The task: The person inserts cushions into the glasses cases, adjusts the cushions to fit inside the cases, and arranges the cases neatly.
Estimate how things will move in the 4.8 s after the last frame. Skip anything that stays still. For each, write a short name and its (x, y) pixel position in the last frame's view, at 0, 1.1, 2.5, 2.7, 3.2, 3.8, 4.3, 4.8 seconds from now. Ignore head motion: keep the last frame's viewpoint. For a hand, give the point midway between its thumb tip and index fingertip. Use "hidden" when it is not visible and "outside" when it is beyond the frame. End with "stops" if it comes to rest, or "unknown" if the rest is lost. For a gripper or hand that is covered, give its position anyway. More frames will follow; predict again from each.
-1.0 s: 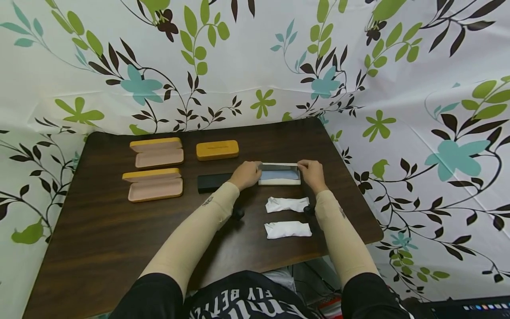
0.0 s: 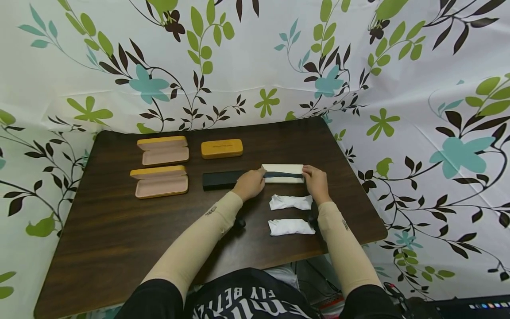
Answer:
white rolled cushion: (291, 202) (291, 202) (289, 202) (284, 199) (257, 192) (211, 190) (175, 187) (157, 182)
left hand: (264, 176) (261, 187) (271, 200) (268, 198) (242, 192) (190, 189) (149, 187) (131, 182)
right hand: (302, 171) (304, 177) (304, 204) (300, 201) (271, 191) (227, 187) (190, 184) (172, 180)

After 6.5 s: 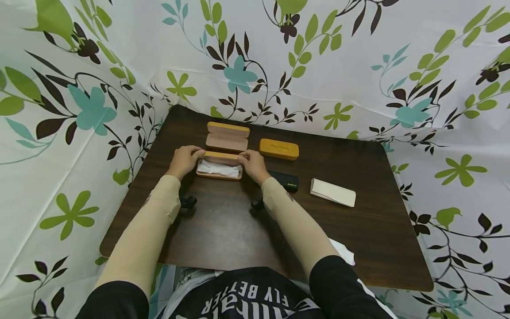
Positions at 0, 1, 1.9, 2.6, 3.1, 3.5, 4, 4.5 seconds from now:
white rolled cushion: (343, 253) (343, 253) (343, 253) (343, 253) (343, 253) (343, 253) (364, 256) (369, 256)
left hand: (198, 150) (198, 159) (196, 165) (202, 163) (257, 183) (310, 224) (326, 237) (325, 236)
right hand: (235, 156) (234, 163) (234, 170) (265, 170) (323, 195) (350, 227) (355, 252) (356, 252)

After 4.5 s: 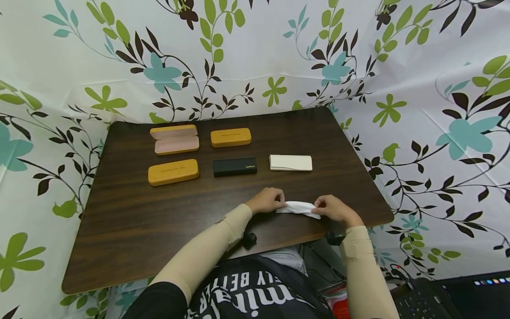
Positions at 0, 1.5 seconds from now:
white rolled cushion: (299, 208) (266, 192)
left hand: (283, 207) (256, 189)
right hand: (314, 214) (281, 187)

